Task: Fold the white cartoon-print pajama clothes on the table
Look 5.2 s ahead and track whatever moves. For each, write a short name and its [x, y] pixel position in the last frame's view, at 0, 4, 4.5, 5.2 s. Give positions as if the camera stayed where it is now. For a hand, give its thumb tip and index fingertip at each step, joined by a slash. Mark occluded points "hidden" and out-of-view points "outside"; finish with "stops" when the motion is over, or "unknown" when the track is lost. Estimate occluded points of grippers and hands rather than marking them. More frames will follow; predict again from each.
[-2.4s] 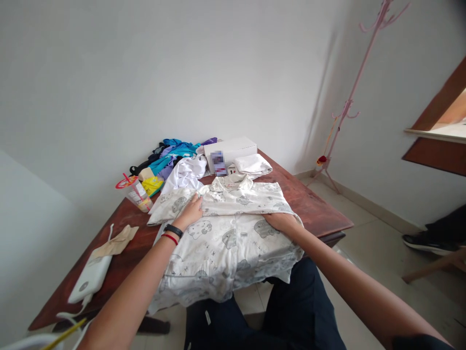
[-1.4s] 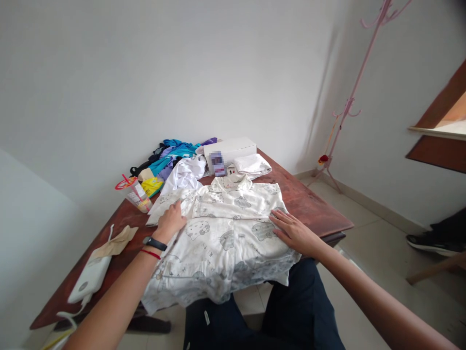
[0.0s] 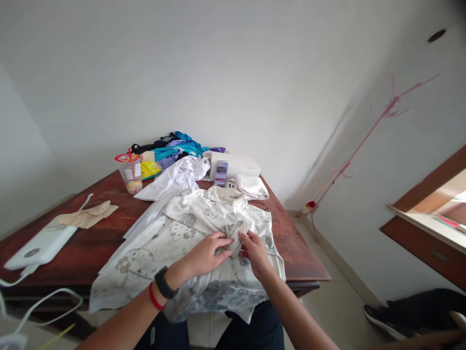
left hand: [231, 252]/[237, 241] [187, 234]/[189, 223] [185, 228]/[185, 224] [227, 211]/[228, 205]
right hand: [238, 231]/[235, 233] [262, 229]/[266, 236] stops

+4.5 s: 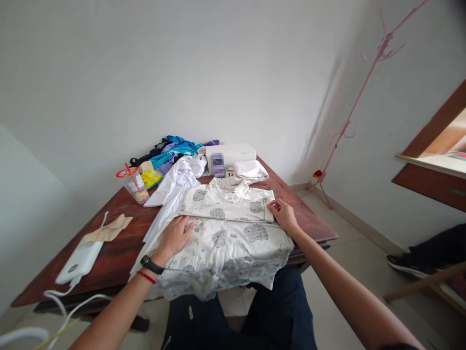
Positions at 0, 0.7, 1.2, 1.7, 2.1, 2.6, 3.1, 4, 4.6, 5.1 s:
left hand: [193, 222]/[193, 219] [229, 199]/[229, 193] [220, 192]/[219, 193] [223, 189]/[223, 184] [242, 211]/[241, 199] stops

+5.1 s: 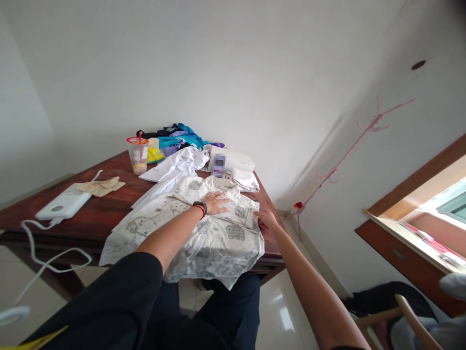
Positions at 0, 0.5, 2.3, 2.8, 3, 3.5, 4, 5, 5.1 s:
left hand: [228, 210]/[229, 200] [228, 203]/[227, 199] [234, 199]/[232, 198] [231, 190]/[228, 193] [231, 190]/[228, 193] [238, 194]/[235, 192] [238, 177]/[236, 182] [221, 182]/[217, 180] [217, 185]/[215, 182]

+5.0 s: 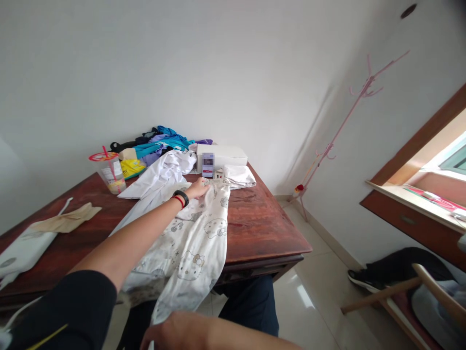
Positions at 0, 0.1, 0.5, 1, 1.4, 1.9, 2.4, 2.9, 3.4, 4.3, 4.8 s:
white cartoon-print pajama top: [191, 241] [190, 240] [175, 239] [177, 240] [180, 239] [181, 238] [181, 239] [180, 240] [179, 241] [183, 238] [180, 234]
left hand: [211, 186]/[207, 183] [207, 191]/[204, 187] [189, 253]/[188, 242] [189, 261]/[194, 250] [189, 261]/[194, 250] [186, 256]/[191, 249] [183, 264]/[188, 250] [190, 279]/[195, 263] [183, 273]/[188, 258] [231, 260]/[241, 233] [233, 267]/[242, 246]
right hand: outside outside [213, 196]/[212, 194] [231, 189]/[231, 189] [230, 190]/[232, 191] [228, 180]/[230, 183] [225, 184]/[223, 183] [212, 192]/[213, 193] [211, 191]/[212, 189] [203, 209]/[203, 198] [205, 200]/[207, 191]

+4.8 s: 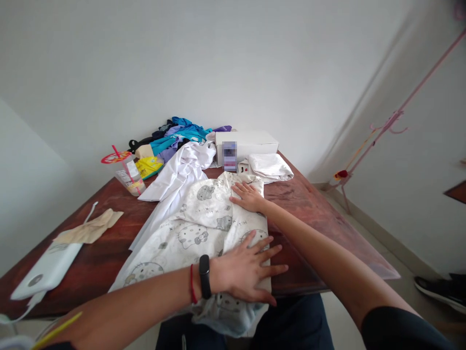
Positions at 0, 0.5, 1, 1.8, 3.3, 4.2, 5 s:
white cartoon-print pajama top: [205, 244] [209, 237] [207, 240] [207, 241] [214, 249] stops
left hand: [281, 304]/[289, 267] [269, 249]/[273, 231] [269, 249]/[273, 232] [269, 249]/[273, 232] [243, 207]/[246, 210] [198, 186]/[192, 181] [226, 189]/[231, 182]
right hand: [230, 199]/[231, 187] [238, 191]/[235, 187] [246, 184]/[243, 186] [239, 194]/[238, 198] [238, 195]/[237, 199] [238, 195]/[237, 199] [238, 190]/[236, 196]

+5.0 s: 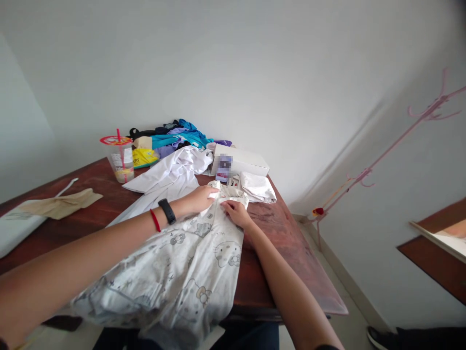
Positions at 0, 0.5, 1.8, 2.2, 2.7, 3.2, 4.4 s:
white cartoon-print pajama top: [189, 253] [198, 253] [206, 261] [205, 261] [213, 256] [205, 254] [210, 256]
left hand: [214, 197]/[220, 192] [232, 223]/[233, 218] outside [194, 319]/[189, 326] [224, 287]/[221, 297] [229, 197]/[226, 186] [221, 193]/[216, 182]
right hand: [224, 201]/[221, 207] [228, 198]/[231, 204] [233, 197]/[233, 194] [230, 200]/[233, 194] [236, 197]/[239, 195] [233, 199]/[238, 198] [231, 202]/[235, 204]

